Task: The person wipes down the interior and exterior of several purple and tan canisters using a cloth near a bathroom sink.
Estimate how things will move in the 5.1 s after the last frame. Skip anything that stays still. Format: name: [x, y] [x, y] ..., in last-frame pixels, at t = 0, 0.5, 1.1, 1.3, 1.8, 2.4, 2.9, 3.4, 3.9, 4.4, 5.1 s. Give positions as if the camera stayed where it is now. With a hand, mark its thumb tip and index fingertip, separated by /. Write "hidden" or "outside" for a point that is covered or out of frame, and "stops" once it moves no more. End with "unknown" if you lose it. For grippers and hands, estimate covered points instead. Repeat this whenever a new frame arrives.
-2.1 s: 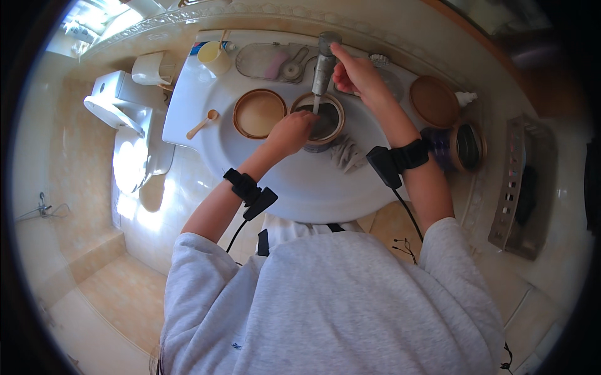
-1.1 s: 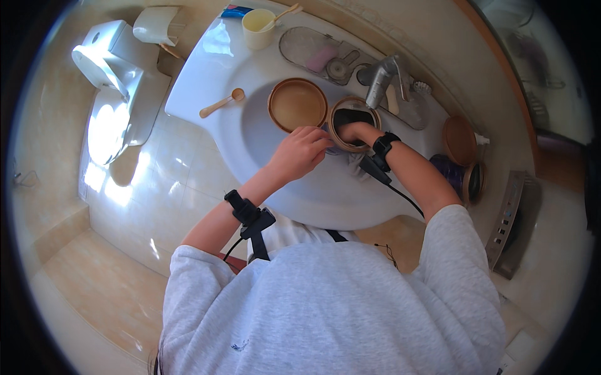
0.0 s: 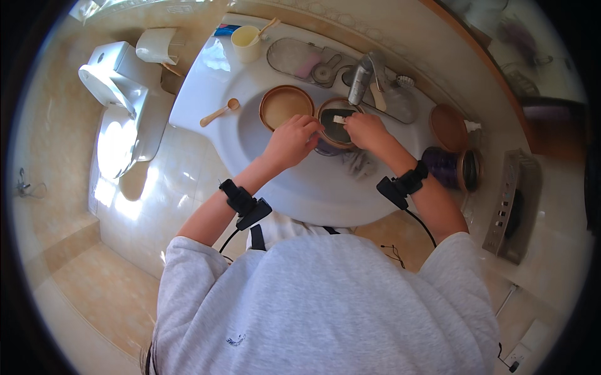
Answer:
small tan scoop: [343, 120] [349, 119] [229, 106] [275, 104] [340, 115] [339, 114] [336, 113] [337, 110] [339, 110] [341, 109] [334, 108]
left hand: [317, 136]/[321, 132] [349, 134]/[351, 134] [233, 105]/[236, 105] [277, 107]/[277, 116] [343, 117]/[341, 125] [339, 113]/[341, 122] [338, 121]/[340, 126] [338, 118]/[338, 123] [336, 112]/[337, 116] [337, 111]/[339, 113] [331, 106]/[332, 112]
right hand: [351, 128]/[351, 127] [349, 131]/[346, 116] [320, 134]/[312, 127] [370, 114]/[359, 109] [404, 77]/[383, 76] [351, 114]/[348, 110] [335, 110]/[336, 108] [338, 109]/[335, 109] [342, 111]/[340, 109] [343, 105]/[342, 105] [342, 105]/[337, 108]

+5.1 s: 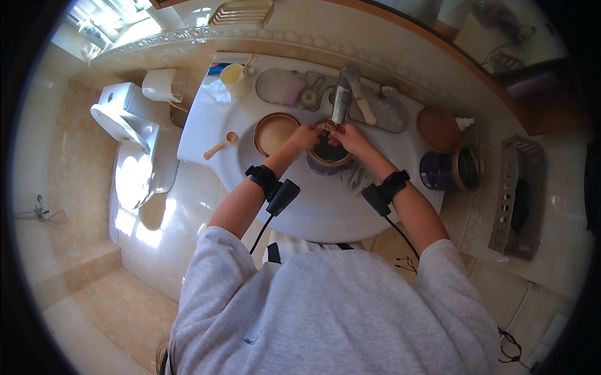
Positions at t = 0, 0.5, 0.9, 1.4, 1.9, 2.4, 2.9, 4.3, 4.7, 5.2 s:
small tan scoop: [325, 129] [328, 132] [322, 131] [331, 132] hidden hidden hidden [207, 130] [206, 139] [206, 139]
off-white cloth: [354, 175] [354, 175] [354, 175] [354, 175] [354, 175] [354, 175] [354, 175] [354, 175] [354, 179] [368, 169]
left hand: [322, 128]/[324, 134] [323, 132]/[327, 136] [318, 133]/[319, 136] [326, 135]/[330, 141] [332, 131]/[335, 131] [331, 131]/[337, 127] [330, 140]/[324, 127] [204, 142]/[204, 127] [262, 144]/[263, 137] [331, 113]/[350, 96]
right hand: [332, 126]/[329, 129] [328, 126]/[326, 127] [333, 125]/[327, 126] [331, 126]/[330, 129] [336, 132]/[329, 126] [334, 130]/[329, 129] [328, 128]/[327, 123] [344, 128]/[336, 128] [362, 176]/[363, 166] [368, 174]/[369, 158]

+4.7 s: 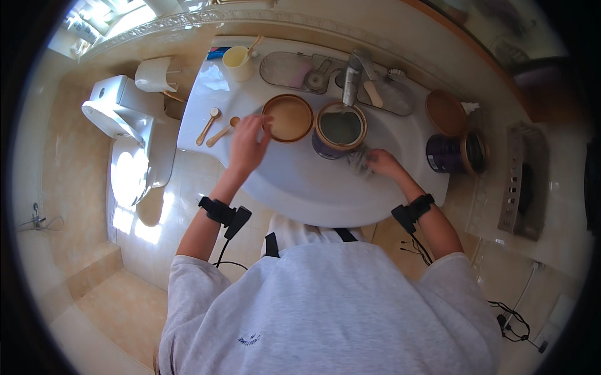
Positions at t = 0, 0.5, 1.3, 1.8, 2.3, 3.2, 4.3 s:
purple canister with hinged tan lid: [338, 132] [338, 132] [338, 132] [330, 132] stops
off-white cloth: [361, 162] [373, 152] [322, 134] [348, 117] [291, 101] [290, 105] [295, 126]
left hand: [268, 129]/[270, 121] [343, 95]/[362, 77] [277, 148]/[289, 140] [321, 133]/[311, 136] [265, 107]/[283, 107] [267, 102]/[286, 98] [269, 106]/[287, 103]
right hand: [367, 160]/[368, 149] [374, 157]/[374, 141] [320, 151]/[330, 132] [349, 126]/[353, 110] [300, 109]/[304, 98] [303, 106]/[287, 99] [305, 129]/[292, 117]

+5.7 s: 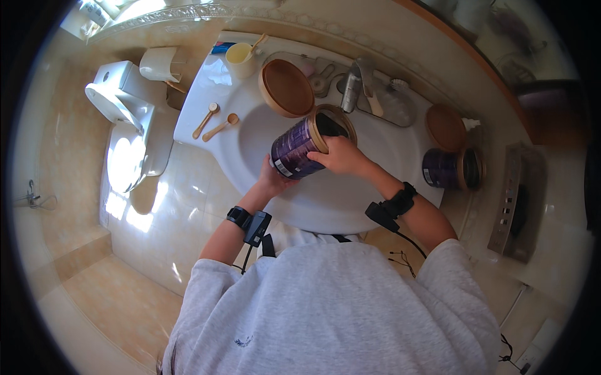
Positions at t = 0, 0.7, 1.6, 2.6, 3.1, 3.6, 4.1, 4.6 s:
purple canister with hinged tan lid: [307, 145] [285, 157] [273, 154] [266, 153] [269, 158] [269, 156] [287, 150] [275, 154]
off-white cloth: hidden hidden [320, 153] [346, 155] [340, 175] [348, 163] [366, 100] [352, 164]
left hand: [274, 150]/[294, 157] [234, 140]/[268, 147] [250, 138]/[226, 132] [241, 149]/[212, 141] [252, 156]/[220, 149] [244, 151]/[222, 149] [252, 145]/[254, 147] [231, 156]/[250, 150]
right hand: [311, 156]/[315, 145] [310, 161]/[304, 152] [321, 145]/[315, 150] [346, 142]/[342, 143] [337, 190]/[334, 169] [342, 167]/[344, 155] [372, 91]/[364, 82] [347, 145]/[338, 150]

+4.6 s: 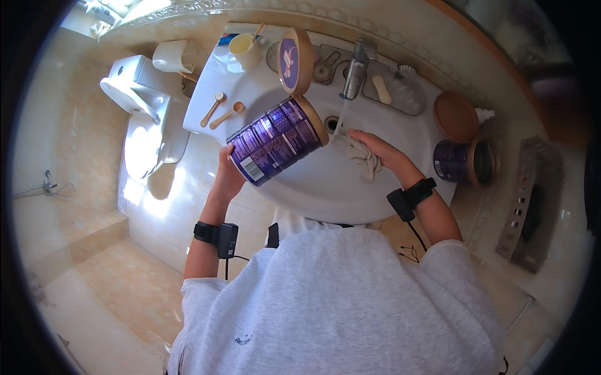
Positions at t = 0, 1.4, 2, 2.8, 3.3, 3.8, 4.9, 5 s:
purple canister with hinged tan lid: [277, 141] [336, 130] [342, 127] [343, 125] [346, 125] [344, 140] stops
off-white cloth: [360, 153] [375, 138] [341, 136] [344, 128] [344, 128] hidden hidden hidden
left hand: [232, 143]/[253, 137] [326, 130]/[324, 122] [332, 132]/[325, 122] [332, 131]/[323, 120] [338, 131]/[342, 133] [338, 150]/[327, 137] [338, 157]/[330, 135] [335, 154]/[327, 131]
right hand: [350, 133]/[343, 137] [362, 122]/[369, 115] [350, 133]/[349, 119] [361, 124]/[360, 119] [374, 95]/[364, 74] [344, 155]/[340, 153] stops

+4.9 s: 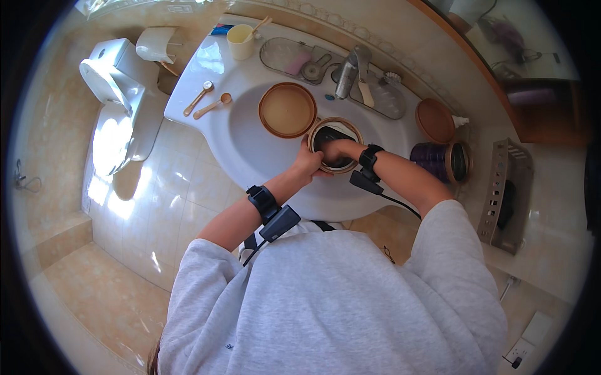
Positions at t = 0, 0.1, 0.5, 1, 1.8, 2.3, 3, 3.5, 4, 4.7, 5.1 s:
purple canister with hinged tan lid: [332, 145] [331, 141] [326, 140] [327, 137] [285, 142] [289, 160] [282, 139] [284, 149] [287, 150] [252, 131] [255, 106]
off-white cloth: hidden hidden hidden [318, 153] [324, 157] hidden hidden hidden hidden [344, 141] [355, 152]
left hand: [323, 155]/[315, 134] [320, 152]/[312, 130] [311, 149]/[303, 124] [300, 127]/[297, 127] [239, 126]/[276, 130] [252, 135]/[280, 145] [238, 127]/[268, 130] [242, 128]/[271, 137] [239, 128]/[268, 135] [222, 116]/[210, 103] [241, 116]/[204, 72]
right hand: [322, 159]/[319, 156] [324, 155]/[319, 153] [336, 164]/[327, 158] [318, 165]/[317, 150] [315, 164]/[303, 152] [296, 172]/[288, 168] [311, 139]/[303, 131] [302, 149]/[290, 145] [305, 162]/[292, 158] [354, 146]/[348, 132] [359, 122]/[354, 113]

